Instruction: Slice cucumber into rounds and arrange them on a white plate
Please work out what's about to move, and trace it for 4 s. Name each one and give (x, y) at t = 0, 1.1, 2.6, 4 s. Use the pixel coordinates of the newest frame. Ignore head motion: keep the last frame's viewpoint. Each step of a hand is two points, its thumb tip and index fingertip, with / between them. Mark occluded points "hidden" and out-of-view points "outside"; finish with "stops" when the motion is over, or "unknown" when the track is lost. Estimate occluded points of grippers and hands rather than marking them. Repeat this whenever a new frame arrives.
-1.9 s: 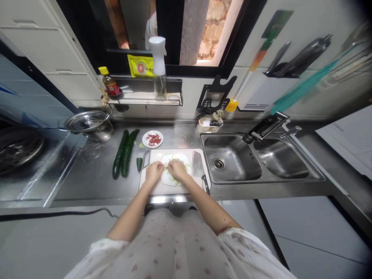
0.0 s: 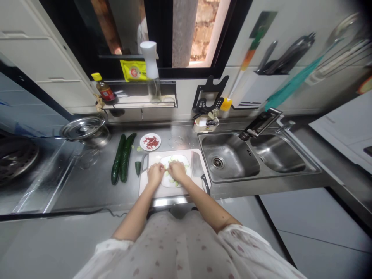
left hand: (163, 168)/(163, 168) (162, 167)/(163, 167) (158, 176)/(157, 172) (162, 181)/(156, 171)
right hand: (169, 168)/(171, 169) (179, 163)/(177, 162) (193, 180)/(194, 176) (189, 178)/(191, 173)

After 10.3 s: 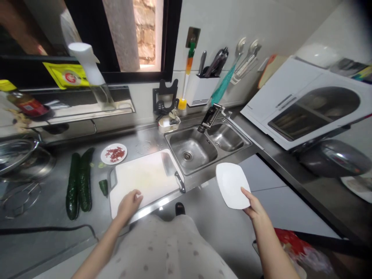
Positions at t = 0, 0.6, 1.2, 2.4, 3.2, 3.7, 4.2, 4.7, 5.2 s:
empty white square plate: hidden (180, 159) (152, 148) (144, 145) stops
short cucumber piece: (104, 187) (104, 187) (104, 187) (104, 187) (104, 187) (103, 183) (104, 182) (116, 180) (138, 179)
left hand: (140, 196)/(140, 195) (161, 162)/(164, 164) (143, 157)/(140, 154) (135, 158)/(135, 153) (124, 168)/(123, 163) (103, 183)/(97, 179) (106, 184)/(101, 181) (117, 181)/(114, 177) (138, 182)/(138, 176)

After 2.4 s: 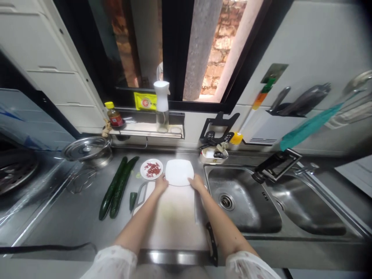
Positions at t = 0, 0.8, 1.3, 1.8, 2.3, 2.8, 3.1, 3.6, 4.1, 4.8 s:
black-handled cleaver: (200, 210) (200, 210) (201, 206) (200, 205) (200, 205) (201, 208) (200, 206) (187, 203) (169, 206) (166, 206)
short cucumber piece: (133, 200) (133, 200) (132, 197) (132, 196) (143, 200) (162, 210) stops
left hand: (166, 183)/(168, 176) (154, 190)/(155, 184) (131, 198)/(129, 190) (133, 199)/(131, 193) (143, 203)/(142, 196) (160, 214)/(163, 206) (161, 215)/(164, 207) stops

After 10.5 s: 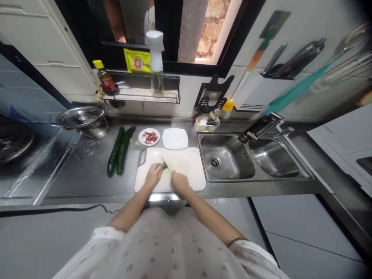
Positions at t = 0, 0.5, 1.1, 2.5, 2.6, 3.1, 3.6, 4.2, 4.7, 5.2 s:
black-handled cleaver: (166, 164) (163, 161) (168, 165) (170, 168) (170, 169) (168, 169) (174, 171) (175, 169) stops
short cucumber piece: (163, 166) (164, 167) (163, 167) (162, 170) (162, 170) hidden hidden (160, 172) stops
left hand: (162, 168)/(165, 164) (162, 169)/(166, 164) (162, 168)/(166, 164) (161, 172)/(162, 167) (161, 172)/(162, 167) (159, 167)/(157, 160) (170, 167)/(171, 164) (155, 156)/(154, 154) (151, 153)/(150, 153) unknown
right hand: (176, 177)/(173, 175) (170, 169)/(169, 169) (175, 177)/(173, 176) (180, 179)/(179, 178) (180, 177)/(180, 176) (182, 175)/(180, 168) (182, 175)/(178, 167) (190, 175)/(188, 169) stops

